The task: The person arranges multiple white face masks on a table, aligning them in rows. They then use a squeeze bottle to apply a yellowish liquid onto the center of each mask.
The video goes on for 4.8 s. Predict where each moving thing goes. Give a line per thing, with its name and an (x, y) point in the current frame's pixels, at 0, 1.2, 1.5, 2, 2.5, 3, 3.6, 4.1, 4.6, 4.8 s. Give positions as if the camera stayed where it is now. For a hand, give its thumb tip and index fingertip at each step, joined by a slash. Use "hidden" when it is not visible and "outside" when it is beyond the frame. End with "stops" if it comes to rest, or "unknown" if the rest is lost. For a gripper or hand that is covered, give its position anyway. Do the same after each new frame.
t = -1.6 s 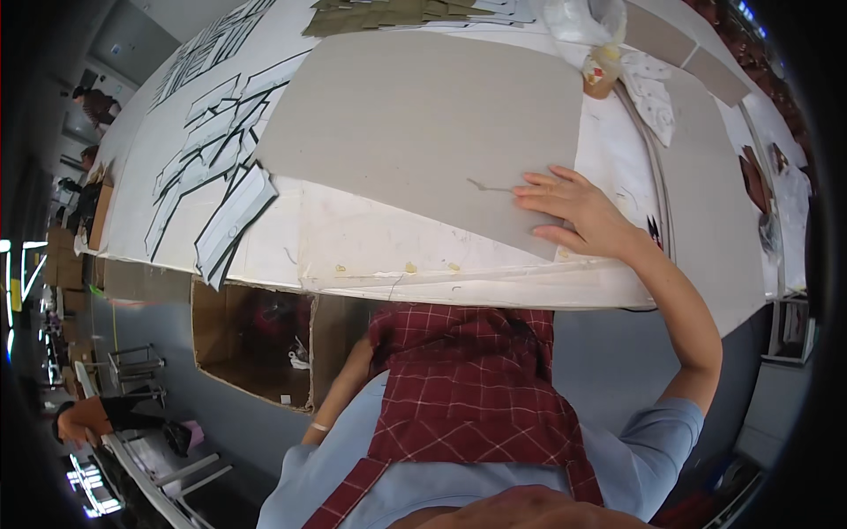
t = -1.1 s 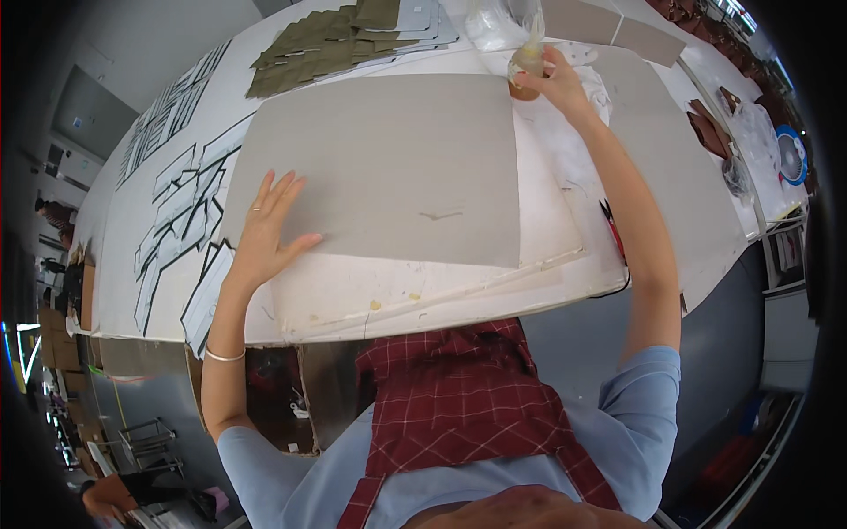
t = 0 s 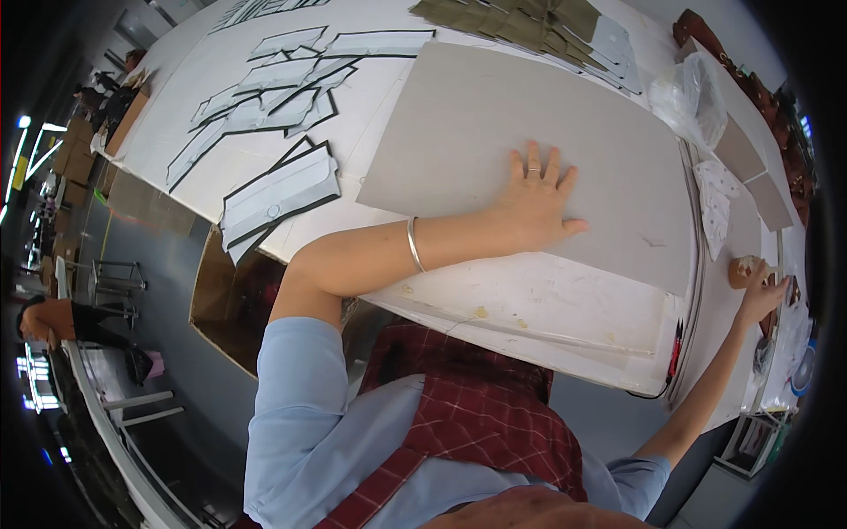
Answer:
grey cardboard sheet: (529, 159) (522, 193) stops
white black-edged panel: (278, 196) (420, 167) (504, 186) (546, 254) (567, 244) (547, 221) (431, 215) (439, 252) (444, 242) (445, 235)
white black-edged panel: (251, 238) (397, 190) (498, 218) (554, 191) (580, 285) (589, 208) (628, 237) (602, 298) (595, 285) (595, 287)
left hand: (582, 226)/(569, 167) (397, 165)/(398, 140) (437, 186)/(464, 161) (404, 204)/(427, 176) (547, 217)/(598, 181) (521, 195)/(530, 193) (420, 166)/(413, 163) (431, 209)/(429, 202) (437, 260)/(469, 206) (436, 253)/(463, 200)
right hand: (766, 261)/(788, 274) (460, 166)/(442, 91) (523, 186)/(502, 165) (596, 194)/(585, 193) (604, 214)/(597, 214) (629, 205)/(630, 198) (666, 237)/(663, 238) (647, 272)/(647, 273) (585, 324)/(591, 281) (578, 324)/(587, 277)

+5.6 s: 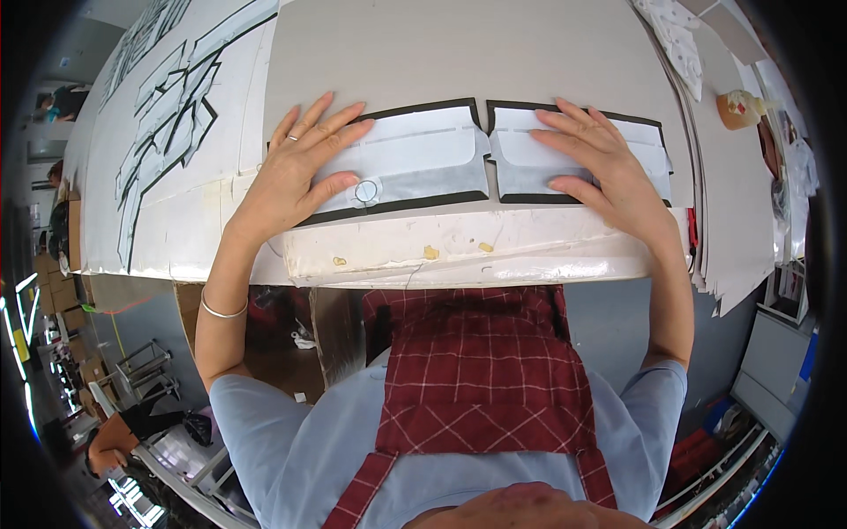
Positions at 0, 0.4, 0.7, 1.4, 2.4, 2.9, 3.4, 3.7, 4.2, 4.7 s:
grey cardboard sheet: (457, 79) (455, 105) (458, 112) (437, 97) stops
white black-edged panel: (384, 195) (384, 203) (382, 205) (387, 210) (393, 221) stops
white black-edged panel: (580, 155) (578, 186) (577, 190) (594, 192) (616, 196) stops
white black-edged panel: (234, 26) (234, 26) (234, 26) (234, 26) (234, 26) (230, 29) (227, 34) (240, 37) (369, 121) (373, 128)
white black-edged panel: hidden hidden hidden hidden (119, 142) (119, 142) (119, 142) (119, 142) (119, 142) (146, 143)
right hand: (553, 184)/(540, 137) (555, 225)/(535, 170) (556, 231)/(539, 175) (571, 238)/(565, 191) (414, 77)/(370, 38) (273, 12)/outside (242, 19)/(244, 3) outside (434, 85)/(404, 69) (316, 51)/(281, 38)

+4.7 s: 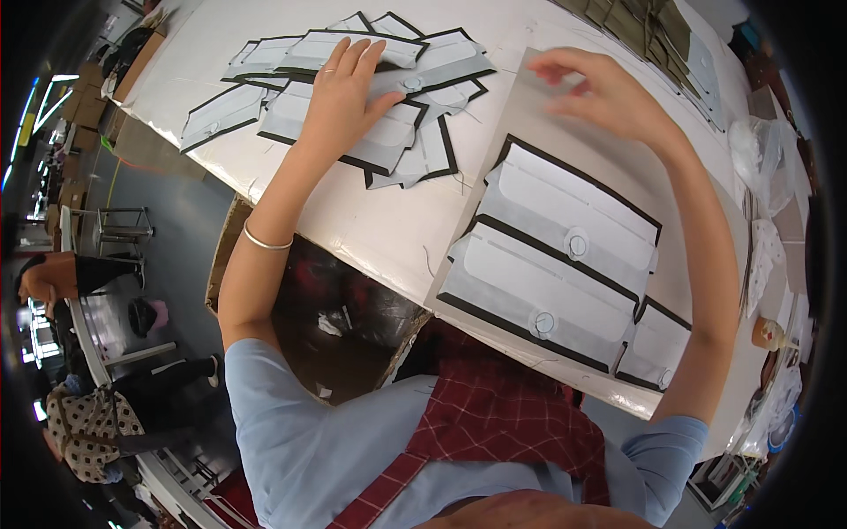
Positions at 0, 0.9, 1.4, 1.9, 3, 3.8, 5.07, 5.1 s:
white black-edged panel: (352, 52) (335, 52) (326, 53) outside (580, 152) (595, 163) stops
white black-edged panel: (439, 62) (439, 62) (439, 62) (416, 66) (400, 8) (595, 94) (592, 114) (592, 114)
white black-edged panel: hidden hidden hidden (350, 36) (350, 36) (374, 75) (344, 73) (347, 70)
left hand: (395, 88)/(382, 47) (400, 104)/(383, 106) (399, 102)/(383, 104) (403, 96)/(387, 98) (345, 6)/(332, 1) (407, 43)/(396, 13) (315, 53)/(299, 33) (315, 51)/(298, 32)
right hand: (555, 110)/(532, 70) (394, 13)/(385, 21) (344, 10)/(372, 18) outside (634, 164)/(632, 150) (648, 110)/(640, 96) (350, 59)/(363, 58) (341, 59)/(355, 59)

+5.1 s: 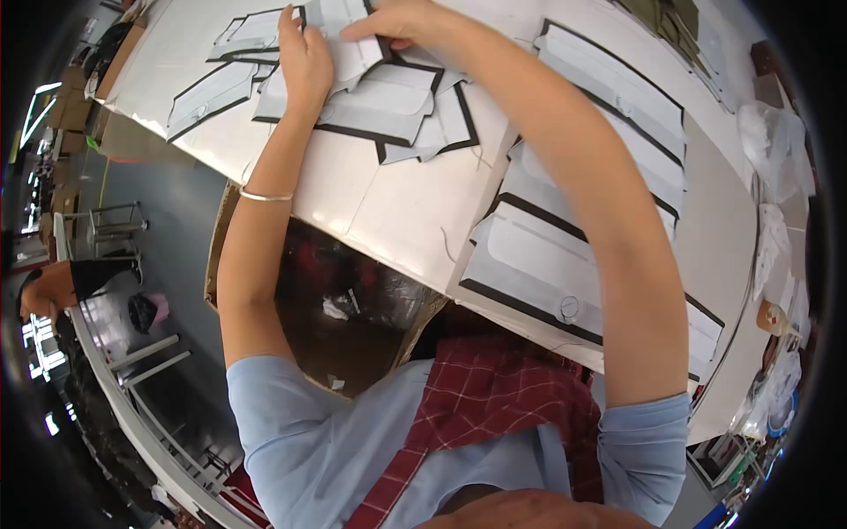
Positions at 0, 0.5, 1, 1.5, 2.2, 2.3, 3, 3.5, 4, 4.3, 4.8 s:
white black-edged panel: (344, 44) outside (609, 40) (616, 51) stops
white black-edged panel: (409, 40) (409, 40) (409, 40) (409, 40) (754, 167) (735, 213) (678, 254) (703, 284) stops
white black-edged panel: (355, 101) (355, 101) (355, 101) (344, 98) (351, 90) (341, 93) outside (732, 229) (699, 214) (697, 216) (711, 225)
left hand: (307, 27)/(288, 8) (297, 34)/(278, 20) (321, 26)/(302, 10) (370, 96)/(354, 39) (351, 89)/(345, 50) (334, 87)/(328, 56) outside (731, 213)/(740, 172) (685, 184)/(683, 147) (679, 181)/(695, 153) (545, 63)/(547, 35)
right hand: (336, 33)/(351, 32) outside (641, 54)/(623, 37) (438, 26)/outside unknown

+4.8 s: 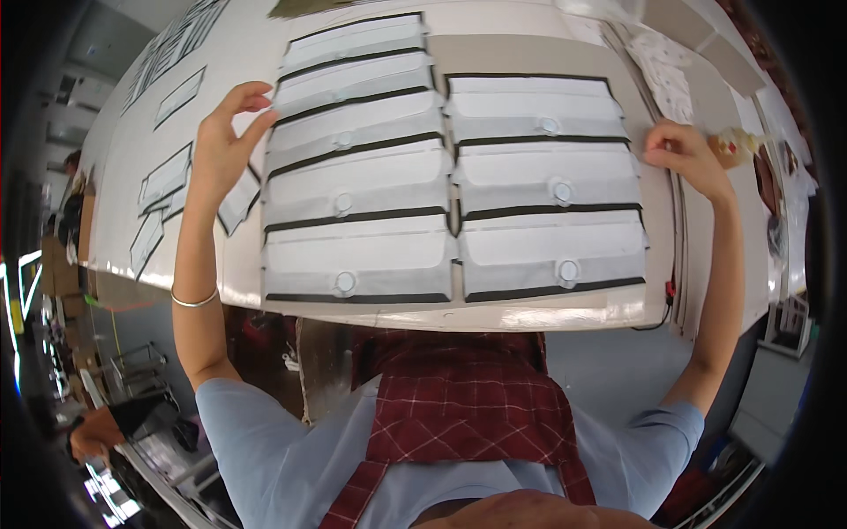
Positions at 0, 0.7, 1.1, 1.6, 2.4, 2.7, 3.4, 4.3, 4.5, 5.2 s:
white black-edged panel: (240, 198) (239, 170) (206, 151) (523, 23) (535, 57) stops
white black-edged panel: (167, 177) (167, 179) (173, 172) (171, 172) (349, 7) outside (510, 25) (524, 21) stops
left hand: (270, 112)/(267, 89) (177, 200)/(167, 186) (181, 161)/(191, 135) (157, 167)/(152, 156) outside (433, 5)/outside (445, 30)/(428, 6) (461, 58)/(463, 27) (468, 55)/(473, 35) (468, 67)/(474, 32)
right hand: (650, 158)/(655, 158) (251, 184)/(243, 127) (203, 153)/(204, 135) (561, 10)/(545, 1) outside outside (568, 27)/(570, 24) (603, 52)/(607, 47) (605, 52)/(610, 44) (719, 131)/(721, 122)

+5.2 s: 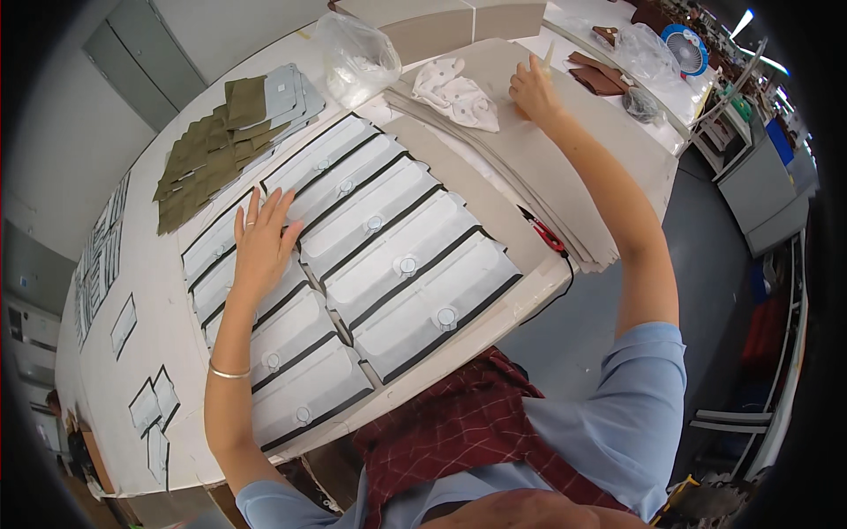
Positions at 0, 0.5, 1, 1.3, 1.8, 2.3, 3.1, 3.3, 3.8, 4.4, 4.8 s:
squeeze bottle of yellow liquid: (535, 90) (671, 150) (698, 272) (691, 250) (690, 212) (743, 261) (742, 291) (729, 279) (725, 277) (705, 248) (657, 214)
white dotted cloth: (454, 94) (454, 94) (434, 102) (467, 102) (618, 164) (584, 200) (578, 188) (550, 213) (587, 249) (521, 197) (495, 127)
left hand: (297, 224)/(289, 194) (383, 164)/(383, 146) (405, 98)/(403, 118) (426, 83)/(416, 99) (579, 156)/(557, 164) (539, 140)/(549, 141) (530, 172)/(528, 136) (523, 159)/(521, 147) (572, 207)/(577, 179) (489, 184)/(491, 168) (452, 92)/(449, 75)
right hand: (522, 94)/(519, 86) (666, 166)/(659, 123) (708, 294)/(703, 256) (699, 270)/(689, 233) (663, 224)/(655, 187) (671, 241)/(658, 197) (665, 262)/(649, 215) (667, 262)/(644, 215) (689, 294)/(672, 225) (664, 288)/(666, 207) (669, 237)/(643, 188)

